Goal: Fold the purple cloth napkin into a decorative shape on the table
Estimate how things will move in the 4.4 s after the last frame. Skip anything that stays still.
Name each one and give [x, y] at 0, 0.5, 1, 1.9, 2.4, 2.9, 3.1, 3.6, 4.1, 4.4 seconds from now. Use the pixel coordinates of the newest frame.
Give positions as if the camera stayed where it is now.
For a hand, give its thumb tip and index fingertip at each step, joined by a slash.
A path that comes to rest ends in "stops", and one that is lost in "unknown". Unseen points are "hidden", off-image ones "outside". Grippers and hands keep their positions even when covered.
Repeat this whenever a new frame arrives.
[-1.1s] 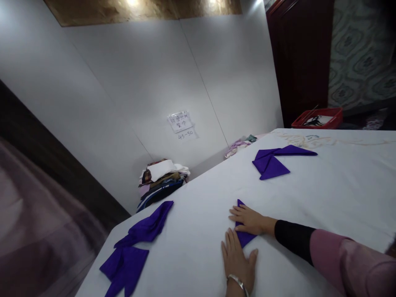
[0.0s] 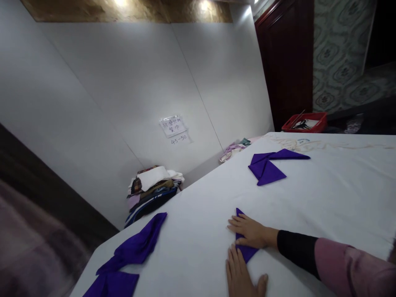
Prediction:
left hand: [256, 274]/[238, 250] [247, 292]/[232, 265] [258, 271]/[239, 248] [259, 262]/[243, 240] [260, 266]/[242, 244] [260, 265]/[242, 245] [261, 265]/[243, 245] [257, 263]/[243, 243] [261, 267]/[245, 244] [265, 265]/[245, 242]
right hand: [237, 245]/[227, 227] [237, 245]/[227, 229] [237, 240]/[227, 227] [237, 238]/[227, 224] [235, 233]/[227, 220] [232, 216]/[229, 206] [231, 210]/[230, 200] [232, 231]/[228, 215] [232, 214]/[230, 204] [233, 209]/[231, 201]

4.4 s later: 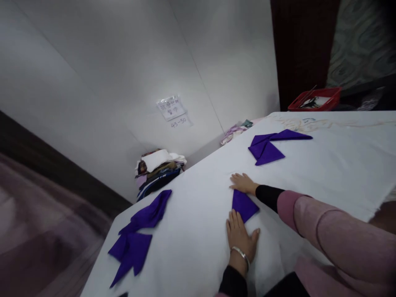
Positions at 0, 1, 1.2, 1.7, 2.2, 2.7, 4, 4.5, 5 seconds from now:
purple cloth napkin folded into a triangle: [244, 204] [244, 204] [243, 206] [243, 208] [244, 211] [239, 219] [228, 227] stops
left hand: [255, 229]/[239, 213] [260, 227]/[240, 213] [247, 218]/[242, 214] [235, 214]/[231, 207] [237, 219]/[234, 214] [228, 221]/[229, 216] [219, 245]/[217, 240] [216, 243]/[217, 241] [216, 247]/[217, 243]
right hand: [231, 186]/[229, 180] [234, 193]/[231, 186] [234, 185]/[232, 180] [240, 188]/[243, 190] [243, 196]/[246, 195] [243, 206]/[233, 198] [254, 217]/[247, 218] stops

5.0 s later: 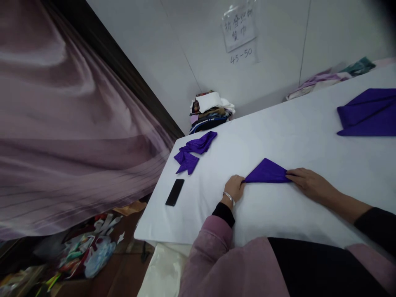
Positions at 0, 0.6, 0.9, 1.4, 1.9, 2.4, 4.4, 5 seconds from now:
left hand: [244, 183]/[246, 181] [255, 174]/[260, 167] [273, 180]/[273, 166] [269, 181]/[275, 168] [269, 178]/[272, 166] [267, 167]/[268, 158] [268, 172]/[271, 160] [243, 174]/[237, 165]
right hand: [296, 179]/[285, 177] [286, 175]/[279, 176] unknown

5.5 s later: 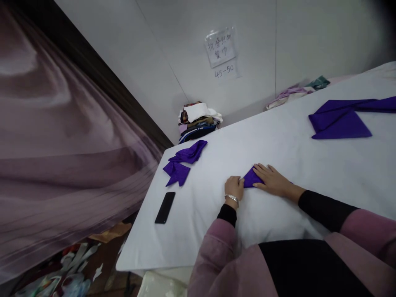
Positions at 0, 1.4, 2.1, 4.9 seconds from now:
purple cloth napkin folded into a triangle: [255, 178] [253, 179] [259, 177] [380, 119]
left hand: [242, 179]/[240, 178] [236, 189]/[238, 185] [266, 191]/[253, 174] unknown
right hand: [253, 185]/[252, 169] [255, 187]/[251, 169] [267, 190]/[260, 171] [383, 114]/[391, 115]

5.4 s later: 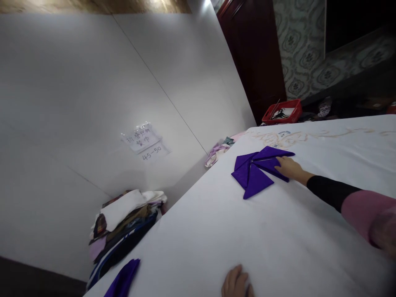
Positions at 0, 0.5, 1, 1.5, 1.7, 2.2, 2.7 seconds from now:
right hand: [275, 167]/[275, 162] [275, 176]/[273, 171] [272, 193]/[263, 186] [267, 189]/[262, 188] [268, 190]/[263, 189] [265, 187]/[258, 184] [267, 185]/[256, 182]

